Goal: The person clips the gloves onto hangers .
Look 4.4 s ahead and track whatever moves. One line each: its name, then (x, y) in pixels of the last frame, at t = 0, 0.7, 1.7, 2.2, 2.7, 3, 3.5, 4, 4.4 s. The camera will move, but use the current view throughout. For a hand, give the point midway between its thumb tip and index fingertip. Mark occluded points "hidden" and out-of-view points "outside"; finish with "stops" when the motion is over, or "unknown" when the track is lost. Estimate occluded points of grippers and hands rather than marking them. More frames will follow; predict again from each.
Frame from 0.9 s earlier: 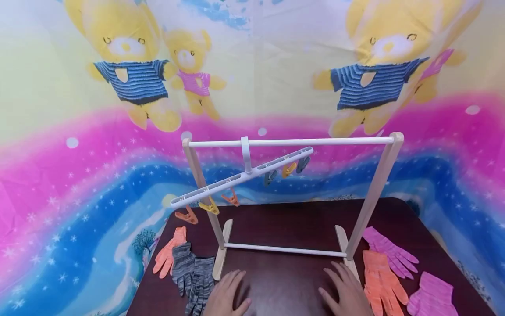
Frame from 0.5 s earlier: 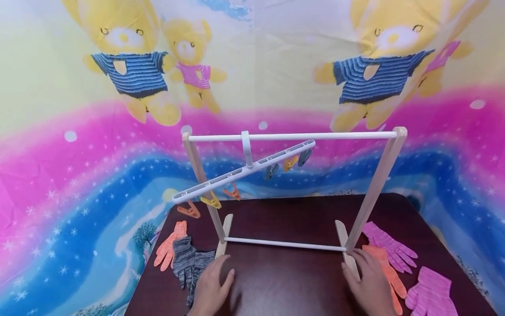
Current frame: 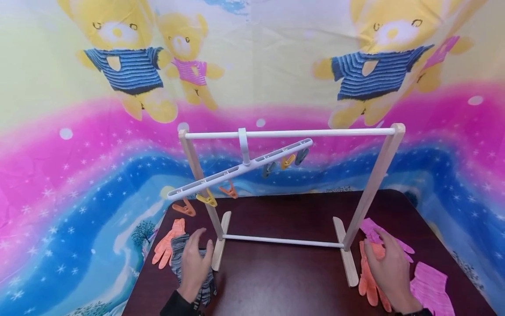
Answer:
left hand: (211, 235) (205, 219) (217, 210) stops
right hand: (375, 236) (372, 220) (359, 220) (359, 223) (358, 224) (358, 224) (358, 222) (357, 220) (357, 218)

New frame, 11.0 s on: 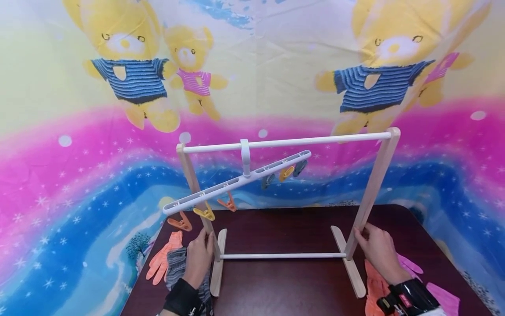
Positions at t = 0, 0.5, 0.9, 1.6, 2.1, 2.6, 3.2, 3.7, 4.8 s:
left hand: (215, 235) (214, 235) (212, 241) (213, 256) (206, 259) (196, 264) (188, 271) (188, 278) (193, 294)
right hand: (359, 230) (359, 232) (363, 238) (355, 252) (336, 260) (326, 263) (312, 268) (295, 270) (273, 273)

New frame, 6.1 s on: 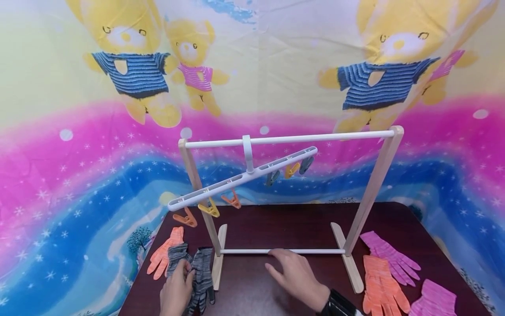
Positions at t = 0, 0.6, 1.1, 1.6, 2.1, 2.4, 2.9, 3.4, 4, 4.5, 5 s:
gray striped glove: (201, 274) (198, 269) (197, 263) (195, 260) (192, 257) (192, 257) (190, 257) (191, 260) (192, 265) (193, 262) (196, 260)
left hand: (193, 274) (190, 266) (189, 262) (187, 258) stops
right hand: (269, 260) (266, 257) (253, 250) (239, 250) (222, 253) (213, 247) (202, 238) (194, 227) (186, 216) (180, 217) (180, 220)

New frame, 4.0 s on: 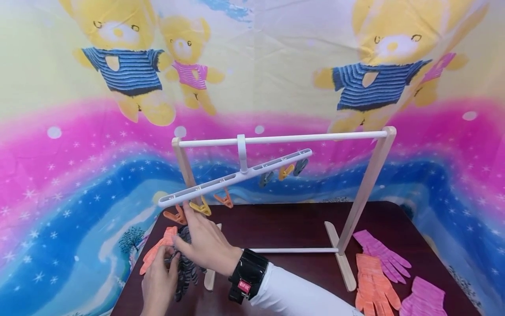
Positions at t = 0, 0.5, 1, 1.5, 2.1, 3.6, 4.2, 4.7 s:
white hanger with colored clips: (242, 176) (242, 176) (244, 175) (246, 172) (267, 169) hidden (272, 162) (274, 163)
gray striped glove: (185, 265) (187, 263) (189, 261) (190, 258) (195, 255) (212, 245) stops
left hand: (177, 256) (178, 255) (179, 255) (180, 256) (186, 256) (203, 241) (203, 238) (205, 237)
right hand: (180, 216) (173, 217) (174, 220) (181, 218) (198, 202) unknown

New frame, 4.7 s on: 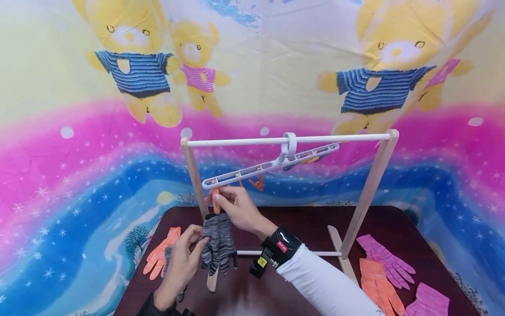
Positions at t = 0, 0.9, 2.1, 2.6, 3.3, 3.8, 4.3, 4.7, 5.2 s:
right hand: (213, 198) (209, 203) (205, 202) (206, 203) (215, 206) (222, 207) (226, 214) (229, 218) (237, 227)

